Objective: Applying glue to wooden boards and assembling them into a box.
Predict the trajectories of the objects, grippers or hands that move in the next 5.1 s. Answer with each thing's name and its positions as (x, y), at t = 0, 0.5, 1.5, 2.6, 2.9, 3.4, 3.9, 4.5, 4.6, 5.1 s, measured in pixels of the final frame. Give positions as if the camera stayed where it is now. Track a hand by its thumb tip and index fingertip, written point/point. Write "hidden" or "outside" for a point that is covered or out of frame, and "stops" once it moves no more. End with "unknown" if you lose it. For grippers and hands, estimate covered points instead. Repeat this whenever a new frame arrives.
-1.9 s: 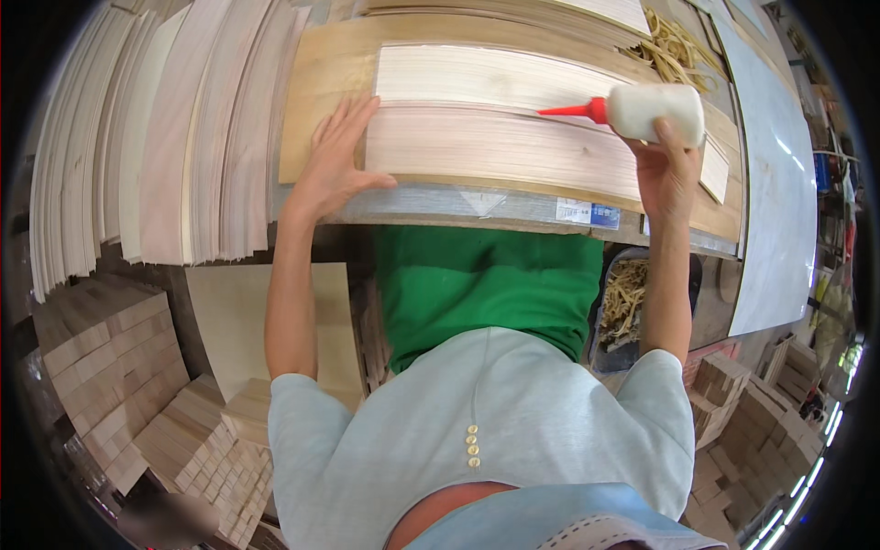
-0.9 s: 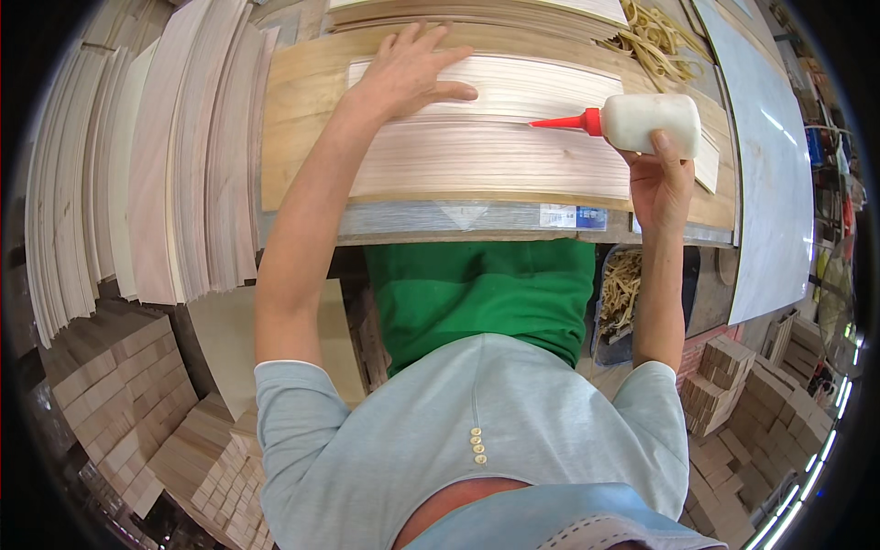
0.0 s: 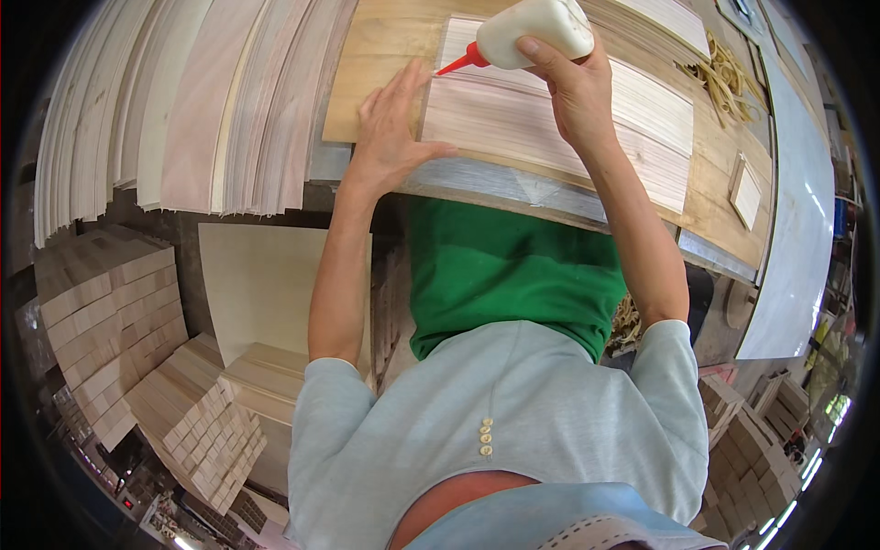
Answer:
white glue bottle with red nozzle: (527, 33) (542, 41) (750, 173) (560, 24) (436, 40) (445, 26) outside outside outside outside
left hand: (453, 151)/(414, 60) (448, 148)/(413, 58) (436, 148)/(408, 61) (547, 176)/(559, 137) (553, 173)/(559, 135) (554, 173)/(560, 135) (554, 175)/(557, 138) (554, 177)/(559, 138) (554, 177)/(559, 139) (555, 177)/(559, 130)
right hand: (526, 41)/(540, 12) (537, 51)/(558, 19) (753, 183)/(763, 166) (583, 23)/outside (430, 42)/(424, 1) (441, 35)/outside (463, 1)/outside outside outside outside

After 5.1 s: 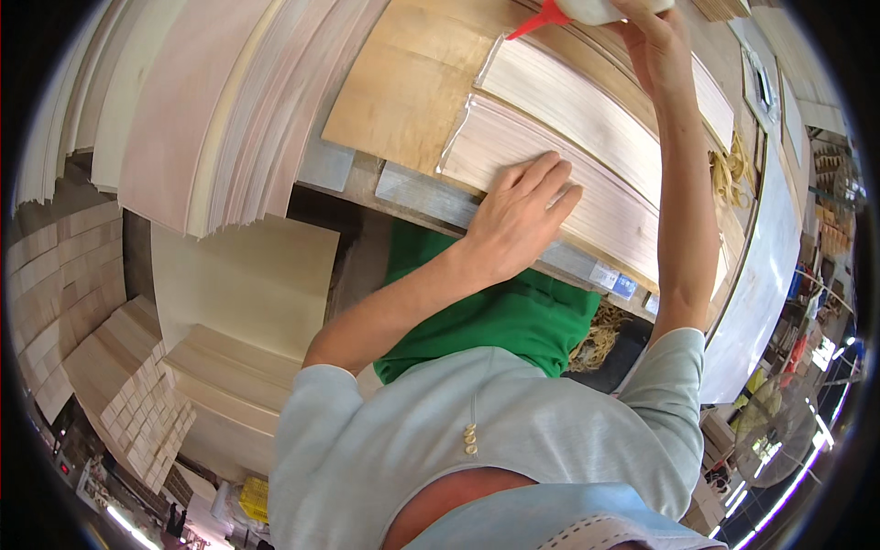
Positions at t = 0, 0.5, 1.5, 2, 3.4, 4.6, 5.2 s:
white glue bottle with red nozzle: (602, 7) (723, 152) (595, 36) (738, 260) (719, 252) (688, 319) (750, 316)
left hand: (557, 231)/(577, 190) (551, 217)/(589, 144) (571, 222)/(609, 147) (562, 224)/(626, 153) unknown
right hand: outside (740, 161)/(733, 131) (612, 38)/outside (742, 267)/(747, 252) (725, 259)/(732, 253) (689, 326)/(703, 320) (761, 325)/(761, 301)

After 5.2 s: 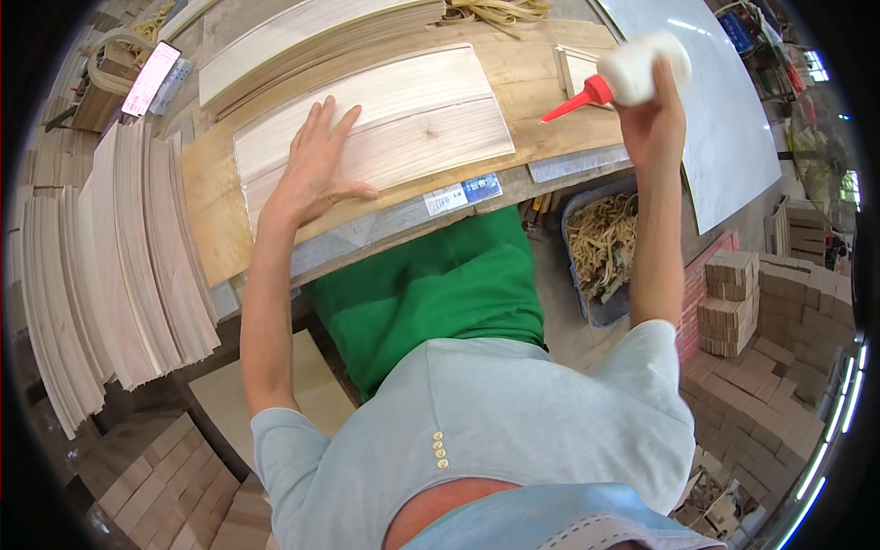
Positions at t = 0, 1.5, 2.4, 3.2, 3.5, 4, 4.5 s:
white glue bottle with red nozzle: (639, 70) hidden hidden (498, 27) stops
thin plywood panel: hidden (69, 217) (352, 119) (371, 116) (374, 114) stops
small square wooden end piece: (577, 69) (577, 69) (577, 69) (578, 74) (583, 71) (534, 107) (515, 108)
left hand: (373, 191)/(356, 110) (98, 312)/(72, 286) (229, 183)/(226, 165) (329, 132)/(329, 117) (331, 129)/(328, 115) stops
right hand: (655, 62)/(634, 44) (475, 79)/(469, 38) (480, 79)/(477, 67) (571, 59)/(596, 48) (566, 86)/(607, 83) (549, 110)/(559, 91) (519, 118)/(533, 90)

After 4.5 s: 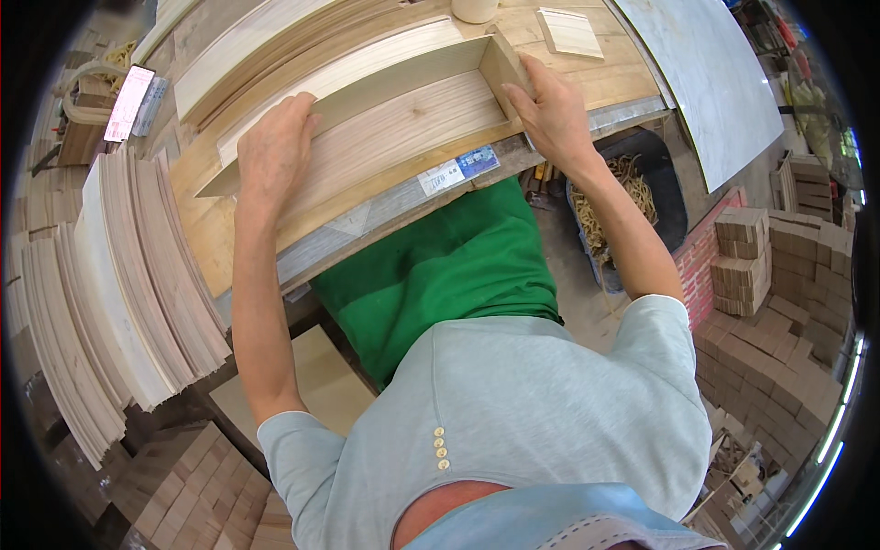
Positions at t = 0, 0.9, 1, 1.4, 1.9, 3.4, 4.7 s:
long pale wooden board: (344, 71) (344, 71) (344, 71) (344, 71) (344, 71) (357, 73) (339, 117)
small square wooden end piece: (505, 77) (504, 75) (504, 75) (504, 75) (516, 69) (513, 100) (513, 100)
small square wooden end piece: (571, 33) (580, 30) (599, 41) (343, 159) (206, 230) hidden hidden
left hand: (314, 118)/(308, 107) (313, 164)/(294, 117) (372, 182)/(345, 130) (359, 194)/(331, 167) (215, 233)/(212, 222) (298, 117)/(286, 81) (300, 240)/(261, 135)
right hand: (509, 86)/(521, 55) (585, 56)/outside (591, 59)/outside (467, 155)/(450, 45) (522, 69)/(522, 38) (602, 91)/(586, 76) (511, 146)/(445, 32)

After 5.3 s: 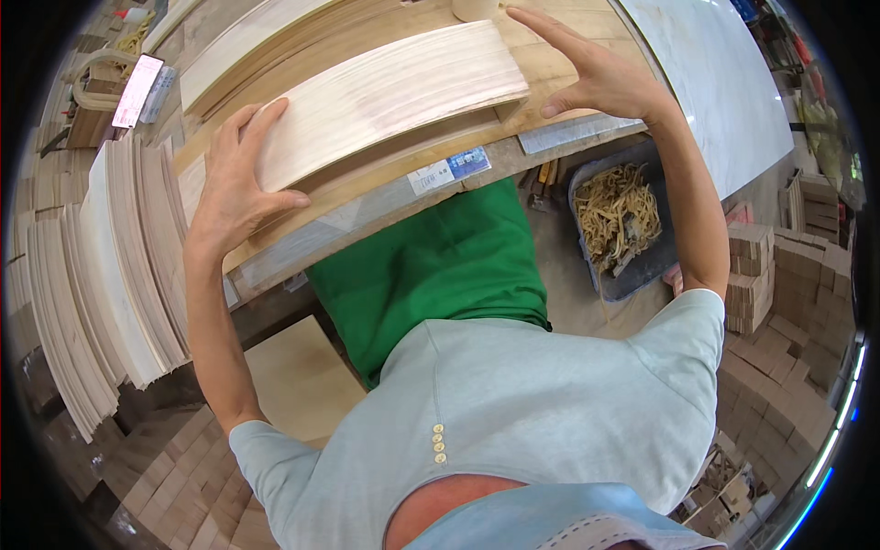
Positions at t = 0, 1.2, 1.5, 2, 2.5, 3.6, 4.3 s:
long pinkish wooden board with knot: (392, 150) (392, 150) (392, 150) (392, 150) (369, 163) hidden (342, 74)
long pale wooden board: (369, 96) (275, 162) (266, 162) (272, 157) (270, 160) (324, 171) (367, 146)
small square wooden end piece: (512, 107) (512, 107) (512, 107) (512, 107) hidden hidden (510, 54)
small square wooden end piece: hidden (227, 236) (227, 236) hidden hidden hidden (203, 203)
left hand: (302, 206)/(282, 104) (214, 259)/(194, 169) (218, 253)/(186, 171) (234, 228)/(185, 167) (229, 231)/(184, 186) (197, 250)/(213, 224) (251, 242)/(233, 210)
right hand: (544, 112)/(520, 4) (532, 124)/(492, 29) (530, 125)/(493, 28) (533, 125)/(490, 31) (529, 115)/(499, 24) (548, 73)/(524, 67) (534, 97)/(507, 20)

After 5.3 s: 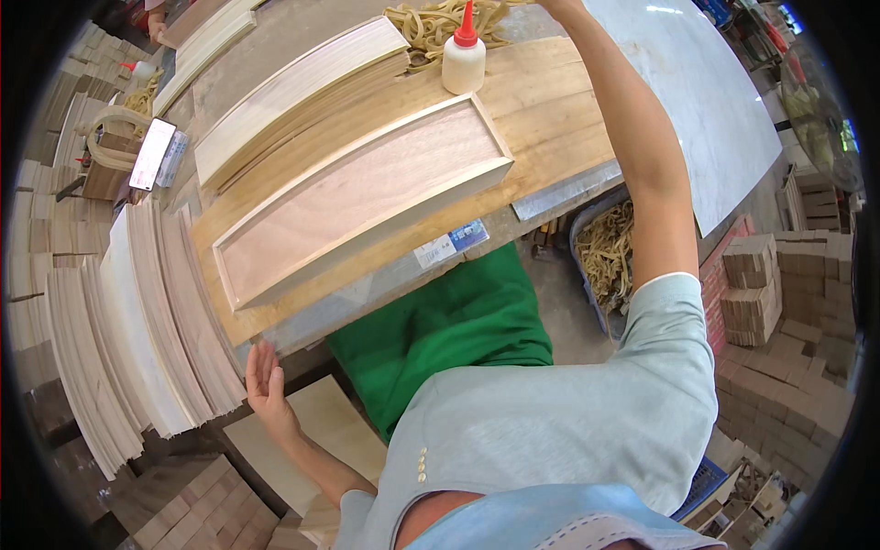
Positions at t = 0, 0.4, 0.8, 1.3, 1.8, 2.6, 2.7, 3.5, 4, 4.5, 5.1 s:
tan rubber band: hidden (552, 29) (560, 80) stops
tan rubber band: hidden hidden hidden (442, 237) (360, 281) (327, 174) (327, 165) hidden hidden hidden (371, 239)
left hand: (276, 371)/(255, 348) (304, 370)/(289, 346) (366, 352)/(359, 322) (431, 262)/(413, 206) (298, 329)/(289, 271) (223, 255)/(229, 236) (218, 246)/(227, 236) (219, 277)/(224, 261) (236, 296)/(225, 266) (219, 241)/(225, 229) (223, 284)/(232, 260)
right hand: outside outside outside (437, 216)/(443, 216) (448, 237)/(440, 226) (499, 93)/(483, 87) (492, 83)/(481, 88) (501, 103)/(487, 101) (516, 124)/(506, 113) (478, 87)/(476, 89) (510, 113)/(499, 127)

